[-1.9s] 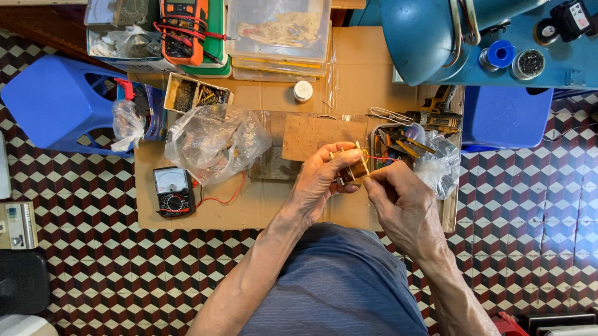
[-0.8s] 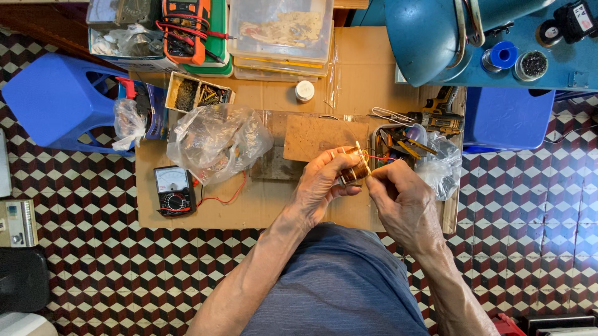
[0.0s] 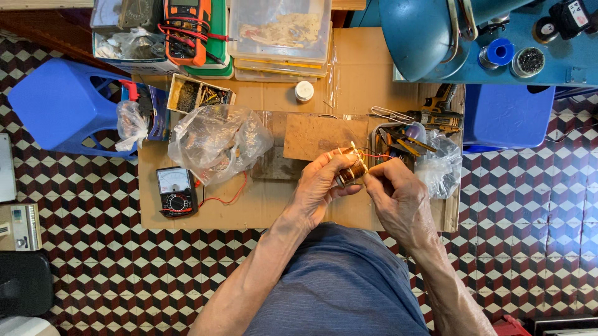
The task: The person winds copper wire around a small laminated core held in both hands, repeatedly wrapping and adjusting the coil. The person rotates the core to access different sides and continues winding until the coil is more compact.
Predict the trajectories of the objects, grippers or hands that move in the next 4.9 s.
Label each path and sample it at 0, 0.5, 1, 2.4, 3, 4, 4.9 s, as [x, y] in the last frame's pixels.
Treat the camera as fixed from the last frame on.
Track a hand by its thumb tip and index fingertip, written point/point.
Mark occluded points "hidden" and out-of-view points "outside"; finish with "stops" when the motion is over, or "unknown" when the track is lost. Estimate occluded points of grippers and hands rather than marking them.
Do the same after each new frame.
small copper-wound transformer coil: [349, 166] [404, 252] [415, 197] [364, 174] [368, 130] [406, 224] [367, 170]
left hand: [350, 162]/[355, 159] [409, 240]/[404, 219] [413, 195]/[414, 184] [362, 163]/[361, 152] [366, 125]/[363, 117] [405, 209]/[403, 194] [368, 164]/[370, 155]
right hand: [371, 177]/[373, 177] [427, 256]/[429, 256] [441, 216]/[441, 216] [387, 183]/[389, 181] [387, 147]/[389, 144] [437, 236]/[437, 235] [389, 177]/[389, 176]

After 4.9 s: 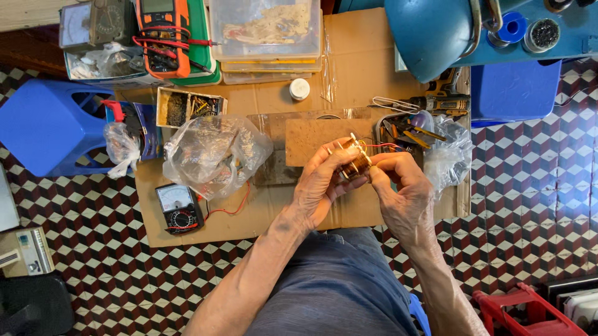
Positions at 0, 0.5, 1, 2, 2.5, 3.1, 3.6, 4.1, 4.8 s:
small copper-wound transformer coil: [350, 158] [351, 190] [344, 196] [348, 183] [348, 190] [347, 183] [353, 200] [353, 215] [341, 189]
left hand: [351, 150]/[354, 139] [349, 184]/[346, 167] [344, 196]/[340, 177] [342, 177]/[346, 176] [340, 181]/[343, 178] [339, 175]/[344, 172] [349, 204]/[359, 181] [355, 240]/[358, 187] [345, 209]/[341, 156]
right hand: [377, 164]/[376, 162] [376, 196]/[373, 192] [369, 207]/[366, 204] [370, 195]/[370, 192] [372, 199]/[373, 198] [372, 188]/[372, 188] [375, 186]/[369, 184] [380, 191]/[379, 183] [402, 174]/[387, 163]

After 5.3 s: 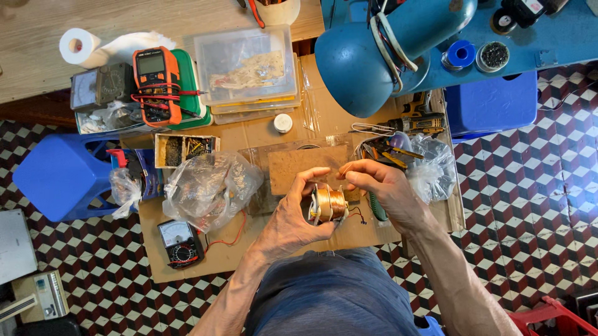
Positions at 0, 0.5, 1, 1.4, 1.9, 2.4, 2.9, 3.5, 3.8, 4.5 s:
small copper-wound transformer coil: [328, 203] [329, 205] [328, 215] [322, 209] [322, 194] [329, 205] [334, 196] [339, 196] [341, 197] [344, 202]
left hand: [333, 225]/[325, 170] [332, 227]/[327, 171] [333, 235]/[329, 180] [329, 228]/[323, 179] [324, 205]/[317, 167] [329, 218]/[325, 180] [347, 207]/[335, 179] [350, 205]/[337, 180] [349, 199]/[339, 179] [342, 197]/[342, 185]
right hand: [352, 176]/[342, 174] [359, 164]/[352, 166] [397, 143]/[394, 147] [436, 158]/[429, 159] [347, 203]/[342, 182] [347, 194]/[350, 191] [360, 210]/[362, 203] [362, 213]/[364, 210] [365, 216]/[367, 214] [368, 216]/[369, 216]

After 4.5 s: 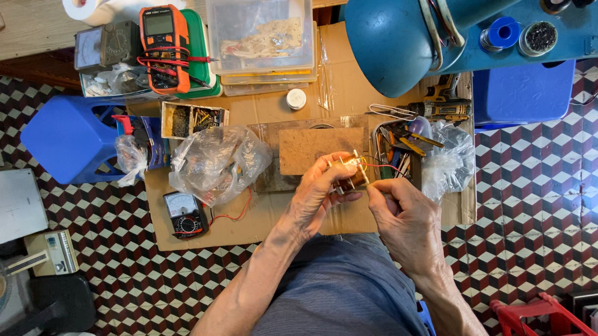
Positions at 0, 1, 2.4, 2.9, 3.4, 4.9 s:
small copper-wound transformer coil: [349, 174] [354, 177] [358, 171] [362, 176] [368, 186] [371, 198]
left hand: [347, 168]/[349, 156] [353, 169]/[355, 160] [349, 158]/[356, 158] [352, 161]/[359, 162] [364, 177]/[373, 173] [381, 220]/[367, 178]
right hand: [372, 190]/[373, 190] [376, 194]/[376, 194] [393, 196]/[392, 197] [387, 190]/[385, 190] [391, 193]/[388, 190] [401, 203]/[404, 200]

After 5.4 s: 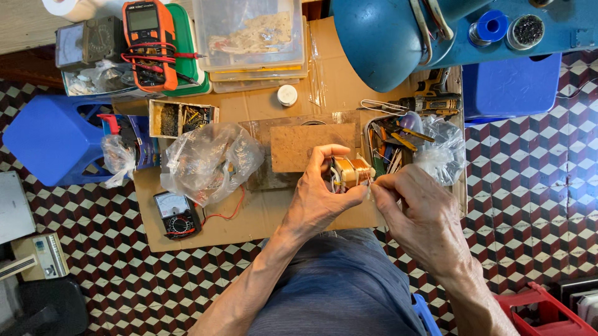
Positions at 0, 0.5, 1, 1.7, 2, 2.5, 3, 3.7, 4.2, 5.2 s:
small copper-wound transformer coil: [351, 175] [358, 176] [358, 175] [358, 175] [358, 177] [359, 175] [357, 177] [355, 180] [349, 178] [337, 165]
left hand: [364, 188]/[345, 151] [371, 184]/[364, 160] [366, 176]/[363, 155] [359, 169]/[359, 153] [359, 170]/[358, 155] [362, 163]/[359, 152] [358, 166]/[360, 156] [358, 170]/[356, 159] [352, 170]/[352, 157] [337, 158]/[334, 147]
right hand: [377, 189]/[382, 186] [383, 194]/[385, 188] [381, 192]/[384, 178] [383, 189]/[383, 175] [382, 191]/[381, 174] [379, 195]/[377, 174] [377, 196]/[377, 175] [374, 199]/[372, 177] [368, 203]/[367, 185] [378, 196]/[381, 168]

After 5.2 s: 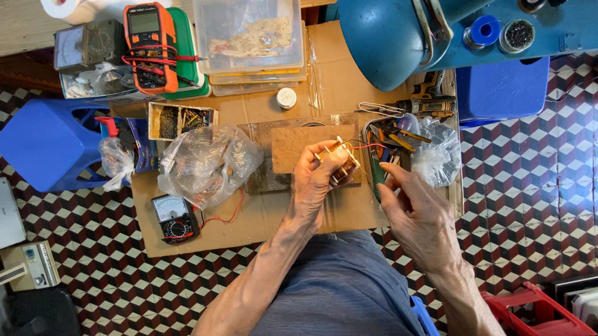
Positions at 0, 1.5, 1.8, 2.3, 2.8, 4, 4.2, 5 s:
small copper-wound transformer coil: [339, 161] [349, 175] [351, 173] [345, 172] [346, 167] [350, 171] [353, 171] [360, 176]
left hand: [340, 155]/[336, 144] [344, 162]/[345, 153] [344, 161]/[346, 152] [350, 167]/[343, 151] [354, 165]/[344, 146] [357, 163]/[352, 152] [357, 162]/[354, 152] [354, 163]/[360, 156]
right hand: [381, 190]/[383, 163] [370, 179]/[370, 174] [372, 179]/[373, 176] [372, 179]/[374, 176] [376, 176]/[379, 172] [373, 176]/[377, 171] [379, 180]/[383, 176] [380, 182]/[384, 180]

